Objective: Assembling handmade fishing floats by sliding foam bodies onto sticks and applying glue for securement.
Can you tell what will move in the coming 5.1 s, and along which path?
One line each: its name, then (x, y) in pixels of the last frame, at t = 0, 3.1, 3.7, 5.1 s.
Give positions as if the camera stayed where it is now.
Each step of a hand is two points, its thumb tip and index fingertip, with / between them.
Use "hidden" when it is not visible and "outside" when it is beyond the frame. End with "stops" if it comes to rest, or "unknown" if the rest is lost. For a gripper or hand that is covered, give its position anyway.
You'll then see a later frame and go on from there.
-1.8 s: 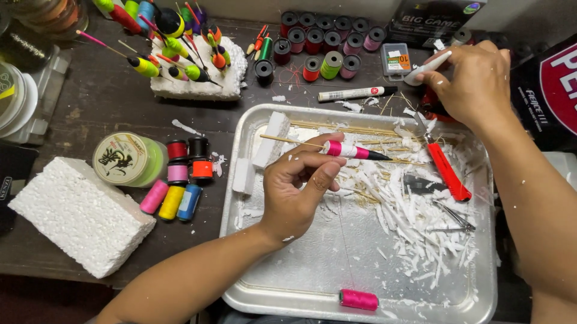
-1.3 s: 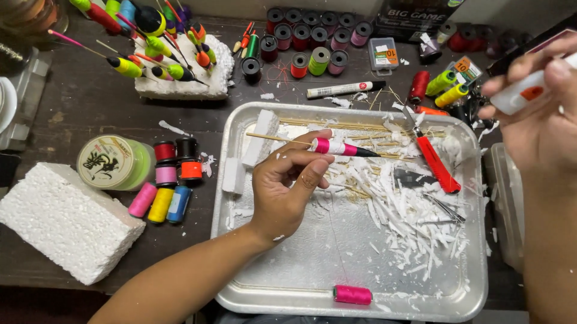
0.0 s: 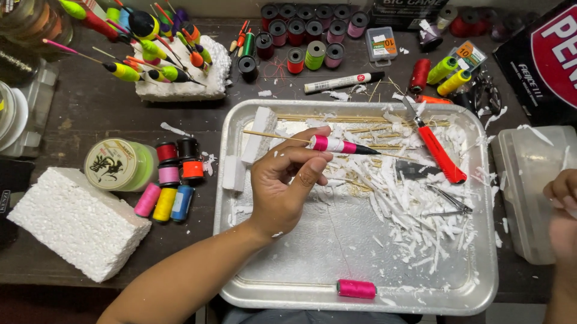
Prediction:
pink, white and black fishing float on a stick: (334, 145) (341, 148) (337, 150) (353, 169)
small white glue bottle: (570, 207) (569, 173) hidden (435, 170)
white glue bottle cap: hidden hidden (398, 79) (348, 93)
left hand: (323, 162)/(330, 164) (329, 163)/(337, 162) (327, 166)/(335, 165) (346, 181)/(353, 180)
right hand: (574, 187)/outside outside/(567, 155) (393, 89)/(396, 82) (412, 191)/(418, 164)

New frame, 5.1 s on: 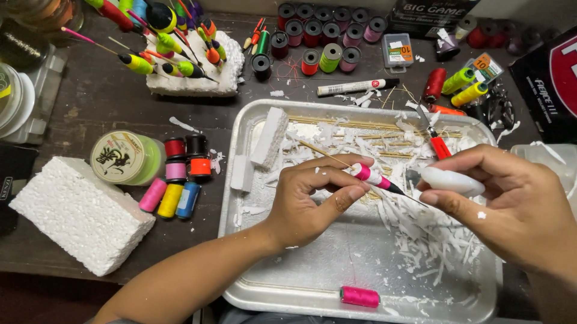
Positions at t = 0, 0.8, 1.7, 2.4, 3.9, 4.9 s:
pink, white and black fishing float on a stick: (370, 176) (373, 182) (377, 187) (375, 181) (381, 194) (374, 188)
small white glue bottle: (451, 182) (457, 183) (445, 199) (479, 159) (426, 69) (435, 67)
left hand: (362, 189)/(368, 187) (369, 199)/(373, 199) (372, 204)/(373, 204) (369, 197)/(373, 198) (377, 212)/(376, 212) (370, 199)/(375, 195)
right hand: (426, 202)/(433, 175) (441, 195)/(459, 168) (431, 202)/(451, 185) (487, 171)/(496, 153) (413, 78)/(435, 43) (399, 210)/(395, 208)

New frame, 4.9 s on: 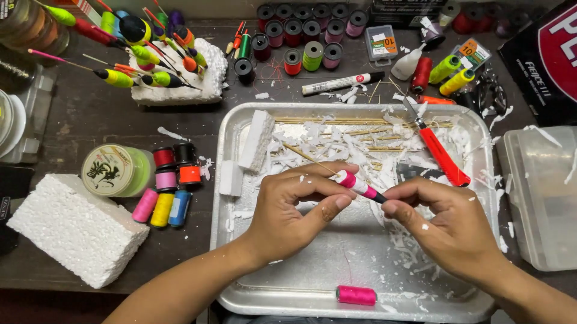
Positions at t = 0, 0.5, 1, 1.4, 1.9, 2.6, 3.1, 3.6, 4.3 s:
pink, white and black fishing float on a stick: (358, 185) (369, 173) (373, 175) (340, 194) (306, 164) (309, 151) (316, 155) (326, 165) (325, 163)
white glue bottle cap: (349, 94) (349, 94) (349, 94) (349, 94) (349, 94) (340, 94) (370, 83) (459, 15) (422, 41)
left hand: (349, 198)/(354, 194) (347, 199)/(352, 195) (337, 190)/(349, 174) (349, 205)/(357, 192) (315, 174)/(320, 164) (316, 170)/(318, 157) (321, 176)/(319, 168) (328, 184)/(327, 173) (326, 181)/(325, 170)
right hand: (386, 206)/(384, 204) (402, 190)/(403, 188) (395, 187)/(393, 185) (361, 197)/(357, 192) (378, 92)/(365, 88) (363, 88)/(352, 89) (373, 87)/(377, 78) (456, 14)/(463, 10) (422, 45)/(424, 41)

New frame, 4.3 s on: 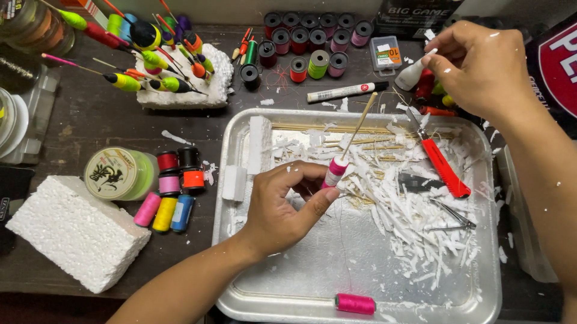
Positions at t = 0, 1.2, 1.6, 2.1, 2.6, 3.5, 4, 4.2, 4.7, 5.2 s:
pink, white and black fishing float on a stick: (334, 174) (336, 167) (337, 166) (338, 168) (337, 169) (334, 165) (336, 165) (336, 162) (335, 165) (349, 174)
small white glue bottle: (410, 76) (408, 76) (405, 78) (402, 79) (401, 79) (404, 70) (420, 50) (420, 51) (425, 50) (425, 50)
white glue bottle cap: (430, 56) (428, 58) (423, 63) (418, 64) (417, 66) (425, 54) (438, 31) (440, 30) (447, 27) (447, 27)
left hand: (335, 192)/(334, 181) (330, 183)/(336, 176) (332, 183)/(337, 173) (332, 185)/(335, 175) (332, 184)/(336, 173) (329, 180)/(330, 159) (329, 179)/(322, 164) (327, 175)/(321, 160) (327, 173)/(321, 162) (337, 178)/(333, 169)
right hand: (429, 59)/(430, 54) (429, 57)/(427, 56) (429, 61)/(421, 56) (431, 61)/(417, 58) (431, 59)/(417, 56) (420, 63)/(424, 50) (437, 40)/(435, 26) (431, 42)/(442, 17) (426, 25)/(461, 21) unknown

